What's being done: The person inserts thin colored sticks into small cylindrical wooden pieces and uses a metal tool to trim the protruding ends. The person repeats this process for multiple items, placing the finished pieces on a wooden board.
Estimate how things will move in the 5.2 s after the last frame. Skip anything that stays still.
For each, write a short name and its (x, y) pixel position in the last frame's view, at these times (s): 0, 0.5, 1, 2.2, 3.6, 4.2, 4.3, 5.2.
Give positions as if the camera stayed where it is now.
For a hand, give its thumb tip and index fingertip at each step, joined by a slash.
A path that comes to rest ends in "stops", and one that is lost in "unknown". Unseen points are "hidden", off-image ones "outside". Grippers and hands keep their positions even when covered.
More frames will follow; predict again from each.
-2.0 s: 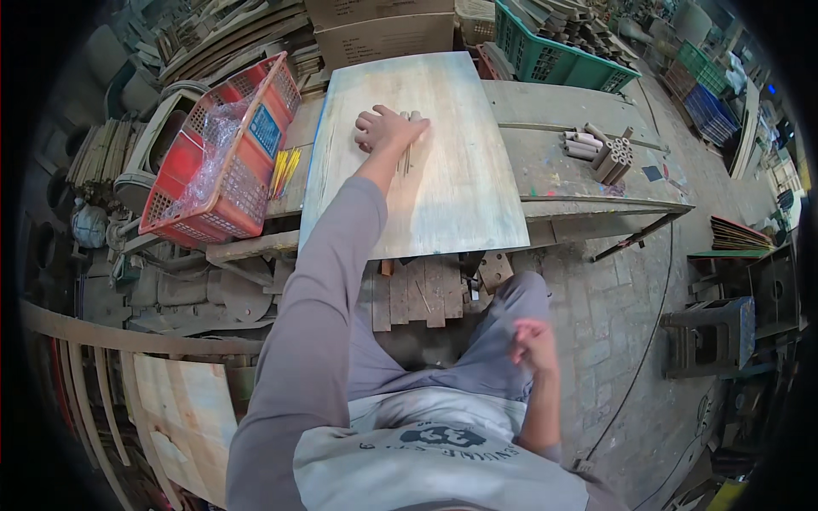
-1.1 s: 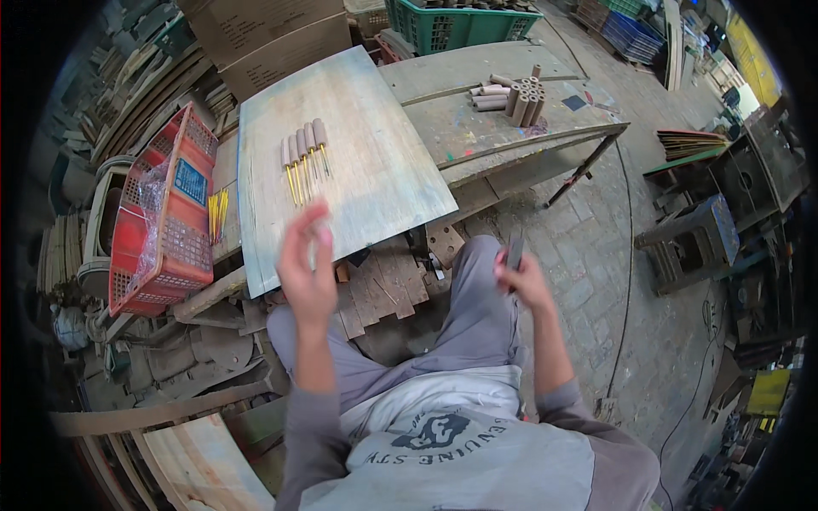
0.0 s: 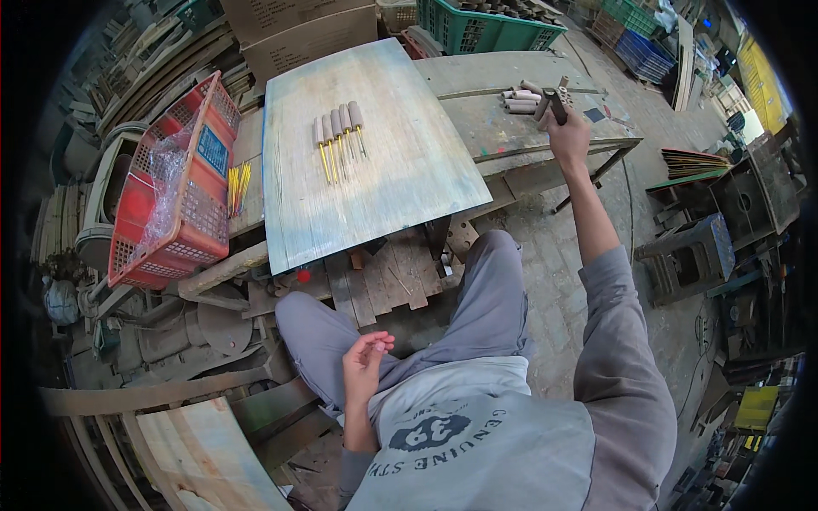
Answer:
flat metal wrench tool: (556, 105) (555, 127) (528, 217) (441, 311) (259, 177) (246, 188) (246, 184) (447, 258)
small wooden cylinder: hidden (503, 219) (435, 284) (322, 273) (289, 332) (255, 361) (254, 356) (296, 299)
left hand: (381, 342)/(386, 333) (414, 245)/(420, 216) (440, 305)/(425, 277) (286, 276)/(304, 263) (284, 338)/(287, 305) (258, 364)/(265, 345) (257, 360)/(265, 341) (313, 307)/(304, 274)
right hand: (550, 111)/(554, 109) (519, 182)/(514, 172) (498, 254)/(480, 242) (435, 304)/(430, 313) (266, 197)/(268, 187) (258, 186)/(253, 184) (256, 186)/(250, 184) (370, 254)/(375, 232)

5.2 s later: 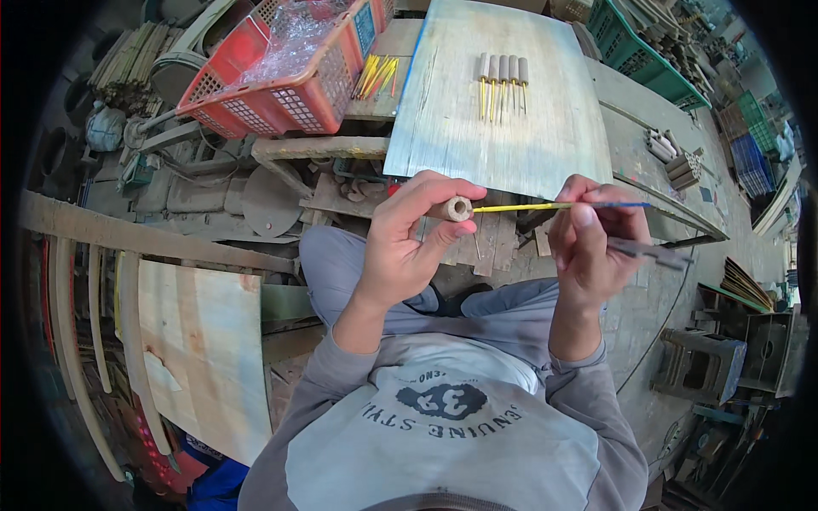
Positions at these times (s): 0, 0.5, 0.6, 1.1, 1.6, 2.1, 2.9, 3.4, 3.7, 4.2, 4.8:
flat metal wrench tool: (645, 252) (608, 313) (593, 323) (579, 331) (583, 315) (575, 305) (615, 229) (659, 215) (638, 225) (555, 222) (674, 230)
small wooden cylinder: (451, 210) (452, 221) (451, 223) (457, 230) (446, 236) (435, 237) (413, 217) (427, 214) (434, 219) stops
yellow and blue thin stick: (560, 206) (535, 236) (528, 244) (524, 252) (523, 243) (511, 237) (482, 202) (494, 203) (502, 214) stops
left hand: (473, 227)/(471, 189) (471, 238)/(477, 204) (469, 246)/(474, 207) (473, 244)/(483, 212) (469, 244)/(463, 225) (461, 240)/(450, 230) (435, 214)/(430, 212) (448, 213)/(440, 212) (455, 219)/(447, 216) (455, 224)/(450, 220) (448, 225)/(442, 223)
right hand: (576, 208)/(590, 192) (528, 241)/(546, 227) (525, 246)/(537, 232) (511, 261)/(526, 240) (516, 252)/(527, 233) (502, 255)/(518, 231) (592, 224)/(595, 243) (580, 197)/(592, 223) (571, 206)/(589, 230) (556, 216)/(573, 241) (600, 203)/(616, 232)

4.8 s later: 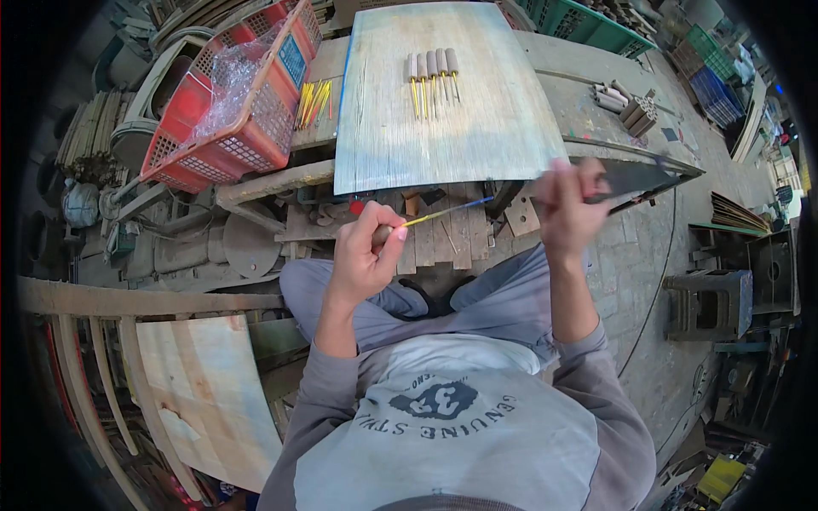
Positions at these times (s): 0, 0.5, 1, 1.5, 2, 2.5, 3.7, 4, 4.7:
flat metal wrench tool: (626, 176) (610, 175) (610, 175) (511, 187) (514, 87) (499, 97) (499, 97) (509, 94) (527, 103)
small wooden cylinder: (382, 234) (381, 233) (387, 235) (391, 227) (420, 209) (435, 214) (419, 219) (409, 225) (409, 220)
yellow and blue thin stick: (447, 211) (446, 207) (449, 208) (448, 202) (482, 163) (514, 192) (484, 178) (470, 185) (460, 177)
left hand: (398, 232)/(392, 232) (401, 228)/(393, 227) (406, 228)/(397, 229) (411, 218)/(401, 219) (439, 211)/(434, 195) (453, 221)/(453, 195) (441, 211)/(436, 208) (426, 216)/(425, 216) (422, 212)/(424, 216)
right hand: (541, 172)/(566, 195) (524, 170)/(550, 194) (529, 170)/(566, 189) (513, 166)/(556, 174) (519, 101)/(538, 96) (515, 204)/(509, 174) (507, 115)/(496, 102) (523, 115)/(530, 106) (543, 120)/(544, 121)

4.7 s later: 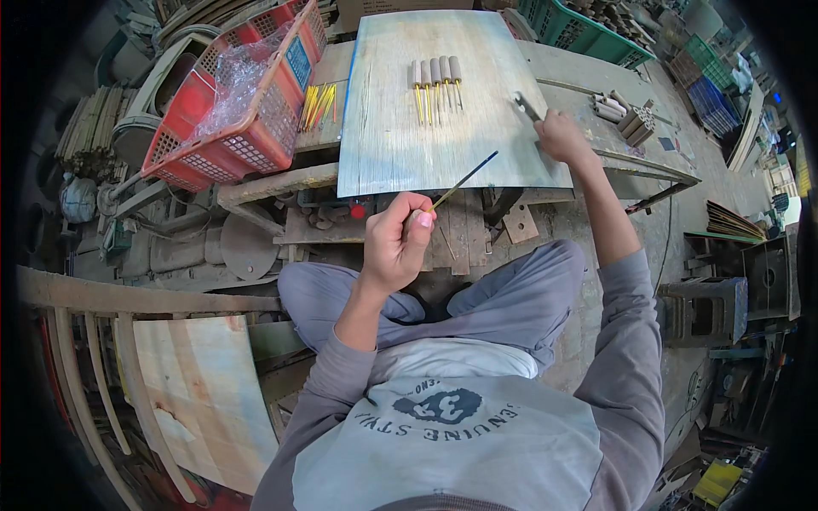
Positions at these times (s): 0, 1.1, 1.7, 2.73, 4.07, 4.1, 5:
flat metal wrench tool: (529, 110) (636, 139) (537, 98) (542, 107) stops
small wooden cylinder: (414, 220) (431, 234) (438, 231) (475, 67) (400, 71) (392, 72) (390, 74)
yellow and blue thin stick: (465, 179) (491, 199) (486, 197) (484, 86) (407, 100) (395, 104) (339, 61)
left hand: (427, 213)/(428, 216) (450, 227)/(450, 233) (447, 227)/(450, 233) (396, 182)/(383, 158) (363, 136)/(366, 140) (363, 116)/(368, 125) (370, 80)/(384, 72)
right hand: (544, 126)/(545, 128) (571, 145)/(589, 169) (537, 110)/(557, 122) (482, 91)/(486, 99) (416, 111)/(415, 119) (398, 118)/(399, 126) (533, 253)/(526, 255)

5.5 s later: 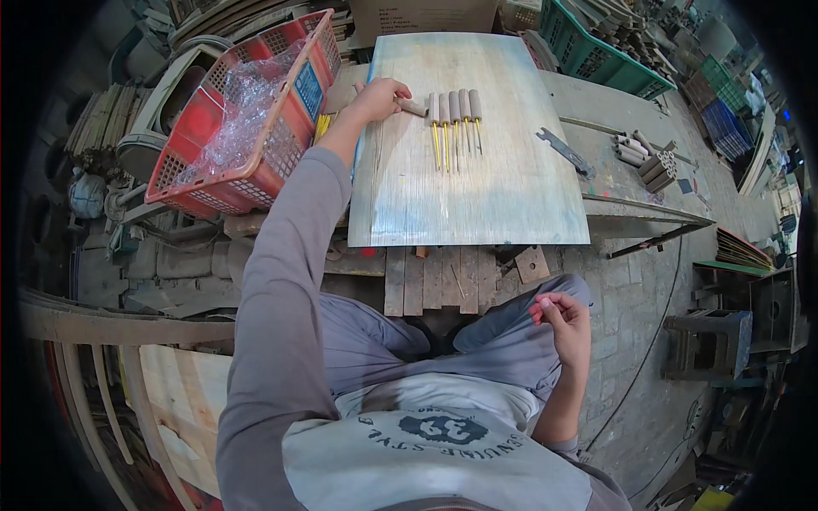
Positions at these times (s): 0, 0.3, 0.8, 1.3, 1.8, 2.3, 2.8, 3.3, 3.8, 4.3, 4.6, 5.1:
yellow and orange thin stick: hidden hidden hidden (402, 216) (516, 281) (520, 253) (669, 173) (669, 174) (570, 283) (588, 314) (563, 321) (555, 326)
small wooden cylinder: hidden hidden hidden hidden hidden hidden hidden (654, 179) (503, 332) (475, 299) (482, 304) (480, 312)
left hand: (397, 112)/(406, 99) (389, 99)/(388, 79) (342, 130)/(336, 127) (402, 195)/(411, 205) (499, 289)/(504, 282) (495, 265)/(495, 277) (484, 305)/(480, 312) (456, 313)/(458, 314) (513, 326)/(514, 288) (483, 311)/(479, 277) (486, 319)/(491, 287) (493, 322)/(500, 295)
right hand: (544, 299)/(536, 300) (543, 301)/(535, 301) (501, 306)/(495, 309) (525, 312)/(517, 314) (534, 254)/(525, 236) (542, 255)/(537, 244) (660, 175)/(668, 166) (662, 178)/(662, 175) (535, 308)/(528, 303) (555, 310)/(565, 297) (516, 323)/(529, 310) (512, 328)/(523, 317)

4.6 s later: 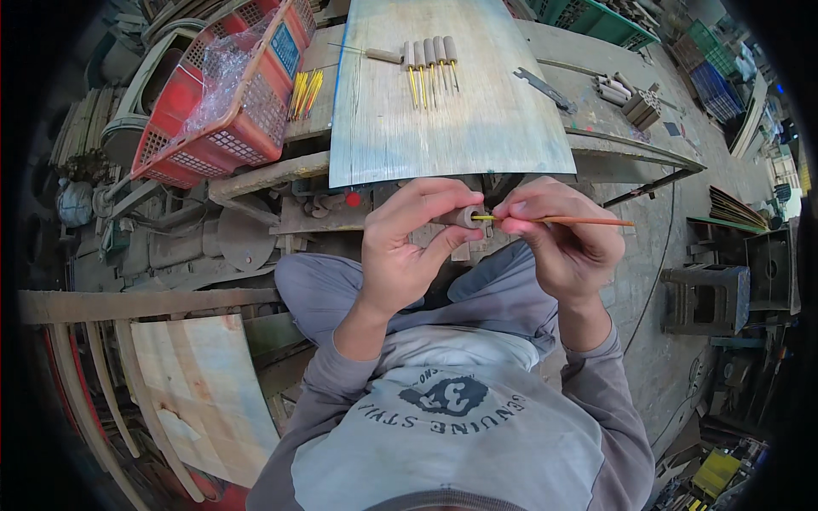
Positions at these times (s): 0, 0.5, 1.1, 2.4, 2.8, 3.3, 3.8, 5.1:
flat metal wrench tool: (543, 88) (543, 88) (543, 88) (589, 147) (677, 159) (683, 191) (544, 213) (630, 219)
yellow and orange thin stick: (552, 220) (545, 226) (534, 226) (471, 187) (490, 200) (492, 214) (488, 217) (502, 216)
small wooden cylinder: (465, 216) (464, 224) (452, 238) (416, 217) (429, 224) (429, 232) (428, 236) (443, 236)
left hand: (471, 234)/(473, 196) (478, 232)/(484, 206) (472, 244)/(462, 228) (435, 209)/(430, 206) (449, 217)/(442, 214) (452, 226)/(444, 222) (448, 230)/(436, 229) (464, 233)/(454, 227)
right hand: (502, 226)/(514, 209) (499, 233)/(508, 216) (494, 235)/(498, 226) (564, 165)/(582, 171) (599, 148)/(619, 181) (607, 168)/(621, 191) (566, 180)/(591, 208) (544, 205)/(543, 197)

